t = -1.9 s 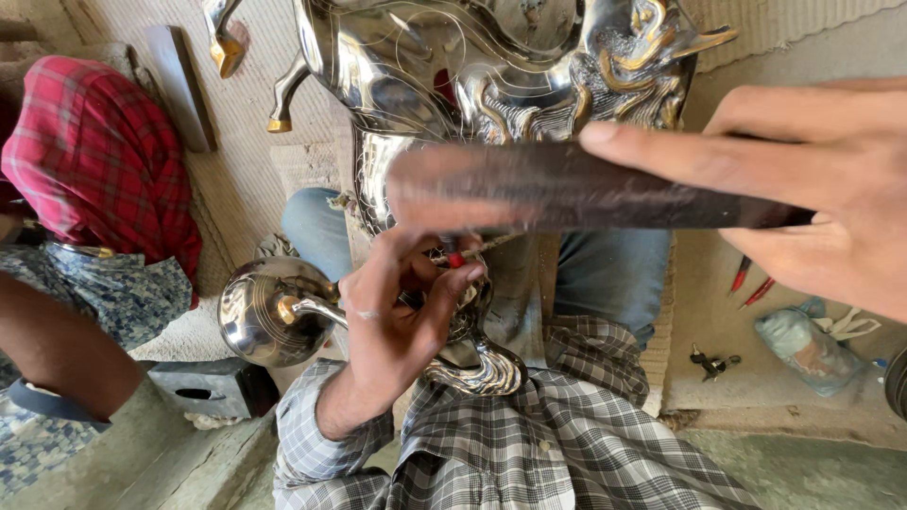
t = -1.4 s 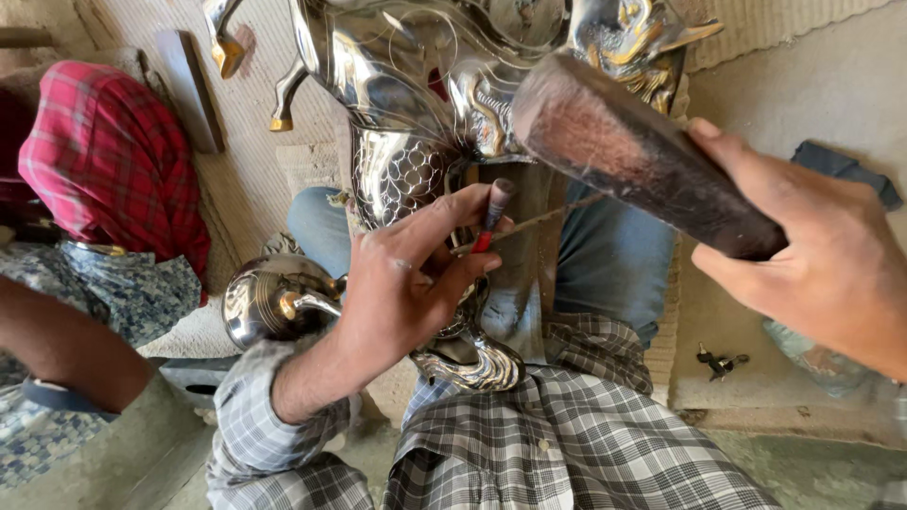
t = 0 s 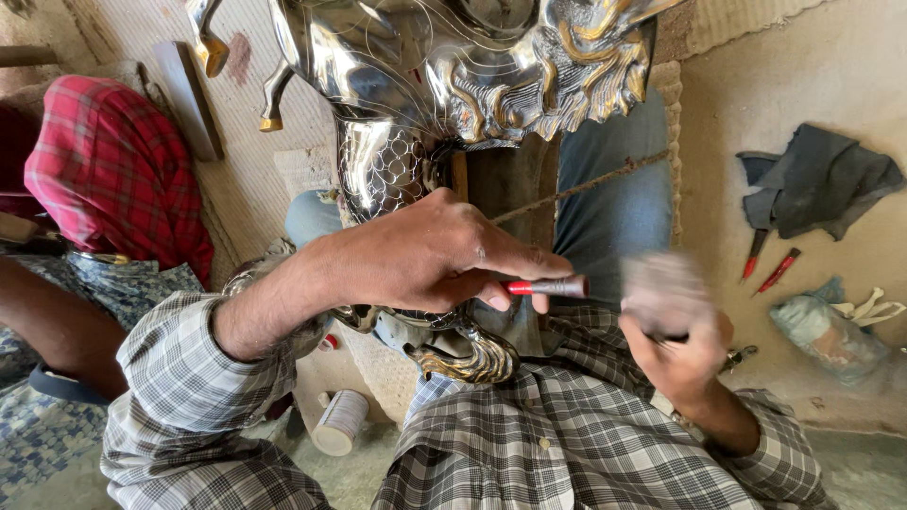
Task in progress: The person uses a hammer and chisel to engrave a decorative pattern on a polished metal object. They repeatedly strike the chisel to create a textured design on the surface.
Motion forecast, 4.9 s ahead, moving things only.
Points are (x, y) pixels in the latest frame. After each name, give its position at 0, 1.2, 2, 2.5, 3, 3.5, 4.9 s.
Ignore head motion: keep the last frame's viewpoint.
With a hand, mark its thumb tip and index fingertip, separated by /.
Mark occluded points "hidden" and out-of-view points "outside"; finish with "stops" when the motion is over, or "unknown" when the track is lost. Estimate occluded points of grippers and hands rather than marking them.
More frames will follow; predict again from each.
dark wooden mallet stick: (666, 300) (705, 316) (588, 291) (634, 286) (634, 185) (603, 169) (631, 192)
small chisel with red band: (536, 288) (530, 276) (514, 280) (522, 255) (403, 218) (393, 229) (500, 209)
left hand: (510, 300)/(569, 280) (507, 282)/(555, 270) (496, 281)/(543, 283) (503, 253)/(554, 234) (425, 223)/(384, 190) (416, 229)/(366, 216) (483, 228)/(518, 178)
right hand: (628, 308)/(666, 289) (602, 316)/(670, 296) (581, 312)/(642, 307) (596, 296)/(668, 289) (644, 231)/(708, 201) (671, 222)/(652, 179) (599, 269)/(637, 200)

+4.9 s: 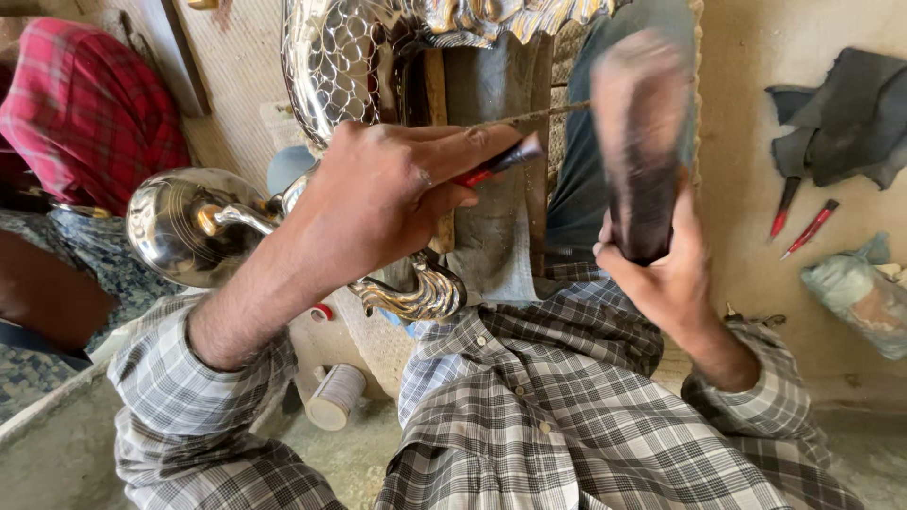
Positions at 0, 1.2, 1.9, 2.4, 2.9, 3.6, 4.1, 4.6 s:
dark wooden mallet stick: (641, 153) (584, 124) (534, 133) (510, 192) (518, 175) (508, 218) (570, 120) (708, 128)
small chisel with red band: (490, 167) (376, 158) hidden hidden hidden hidden (403, 152) (459, 135)
left hand: (474, 190)/(510, 130) (395, 170)/(362, 127) (388, 185)/(350, 172) (394, 201)/(339, 191) (364, 210)/(340, 207) (392, 181)/(365, 189) (411, 143)/(402, 122) (455, 153)/(458, 116)
right hand: (606, 239)/(647, 161) (656, 165)/(693, 120) (677, 144)/(559, 105) (648, 179)/(529, 186) (674, 160)/(556, 168) (662, 189)/(582, 195) (660, 148)/(662, 85) (643, 175)/(723, 108)

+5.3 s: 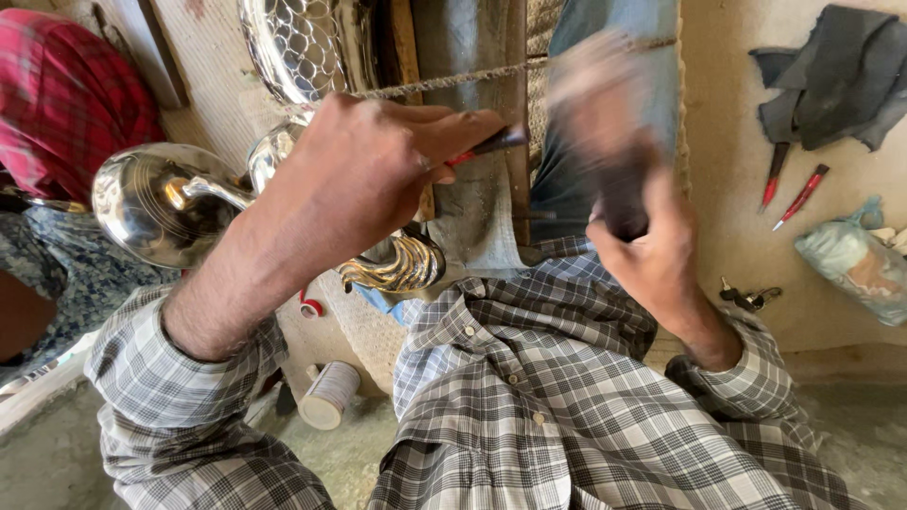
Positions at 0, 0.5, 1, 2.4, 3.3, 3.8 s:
dark wooden mallet stick: (609, 142) (587, 132) (546, 143) (573, 179) (554, 151) (567, 108)
small chisel with red band: (479, 147) (365, 136) hidden hidden hidden (448, 110)
left hand: (446, 160)/(490, 124) (382, 139)/(351, 96) (374, 166)/(355, 157) (380, 184)/(323, 156) (385, 142)/(395, 135) (428, 133)/(440, 93)
right hand: (592, 217)/(657, 132) (612, 188)/(658, 120) (668, 125)/(610, 127) (627, 145)/(557, 165) (642, 134)/(668, 101) (607, 177)/(637, 99)

